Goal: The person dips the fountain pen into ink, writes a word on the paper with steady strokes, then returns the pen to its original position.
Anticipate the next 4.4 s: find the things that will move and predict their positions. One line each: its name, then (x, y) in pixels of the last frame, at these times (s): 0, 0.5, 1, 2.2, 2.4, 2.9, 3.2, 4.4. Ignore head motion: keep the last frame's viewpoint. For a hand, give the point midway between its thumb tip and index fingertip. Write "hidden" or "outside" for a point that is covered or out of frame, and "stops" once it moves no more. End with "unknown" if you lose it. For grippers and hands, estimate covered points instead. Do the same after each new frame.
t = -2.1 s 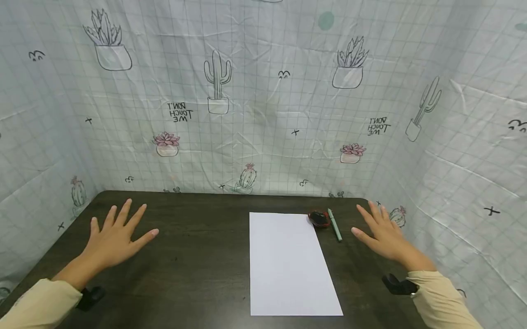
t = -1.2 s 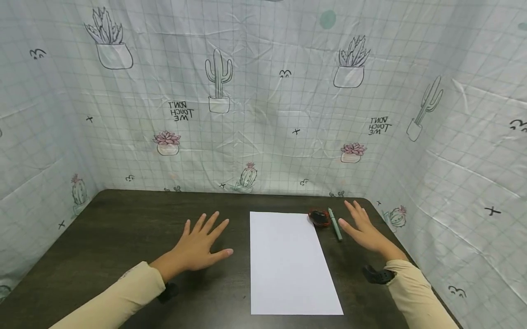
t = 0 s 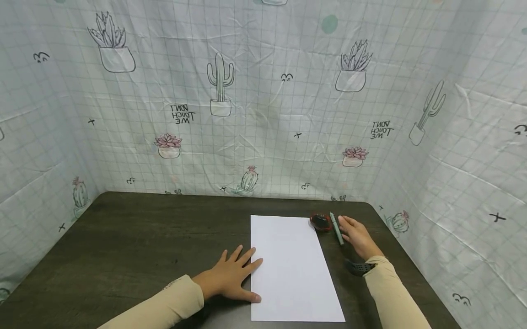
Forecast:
mint green fountain pen: (337, 228) (337, 229) (336, 228) (339, 224) (339, 223) (337, 224) (336, 224) (350, 224)

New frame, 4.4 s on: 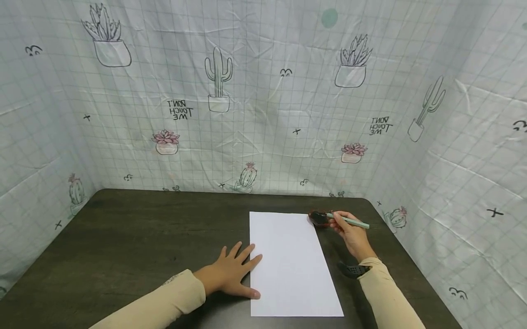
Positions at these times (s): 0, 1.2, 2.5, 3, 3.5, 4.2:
mint green fountain pen: (349, 220) (344, 216) (334, 212) (337, 214) (331, 212) (337, 214)
right hand: (341, 213) (338, 214) (333, 215) (334, 219) (328, 214) (334, 218)

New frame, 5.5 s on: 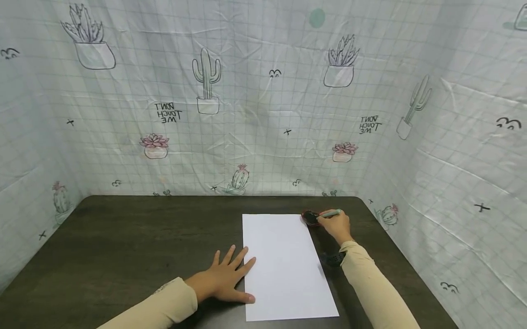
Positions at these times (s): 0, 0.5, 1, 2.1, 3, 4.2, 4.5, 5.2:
mint green fountain pen: (328, 214) (329, 213) (315, 222) (288, 235) (288, 235) (297, 236) (301, 235) (307, 235)
right hand: (328, 217) (325, 214) (307, 223) (285, 242) (285, 241) (294, 241) (299, 240) (302, 239)

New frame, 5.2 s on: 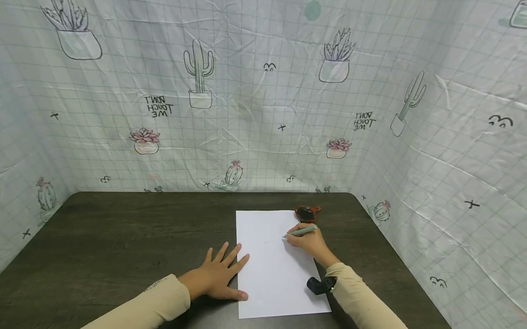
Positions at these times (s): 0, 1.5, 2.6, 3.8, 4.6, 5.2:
mint green fountain pen: (301, 232) (291, 232) (293, 245) (288, 260) (294, 241) (292, 241)
right hand: (296, 235) (288, 234) (289, 248) (282, 261) (289, 245) (288, 245)

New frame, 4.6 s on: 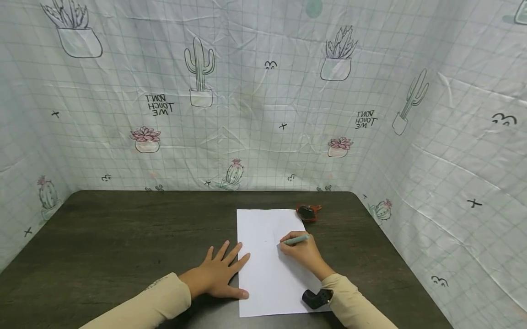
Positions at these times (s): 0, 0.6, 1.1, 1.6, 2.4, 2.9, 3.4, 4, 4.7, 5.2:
mint green fountain pen: (295, 240) (293, 240) (293, 241) (297, 245) (306, 253) (310, 258) (310, 257) (318, 234) (327, 226) (319, 227)
right hand: (290, 244) (289, 244) (290, 244) (292, 247) (301, 256) (305, 261) (306, 261) (310, 235) (324, 218) (331, 212)

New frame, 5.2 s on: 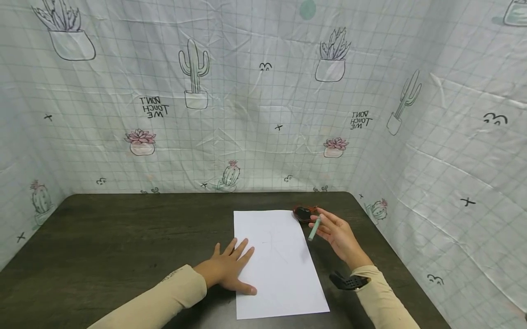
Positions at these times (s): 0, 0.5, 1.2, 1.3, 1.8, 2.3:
mint green fountain pen: (315, 228) (319, 229) (328, 219) (327, 219) (321, 217) (321, 217)

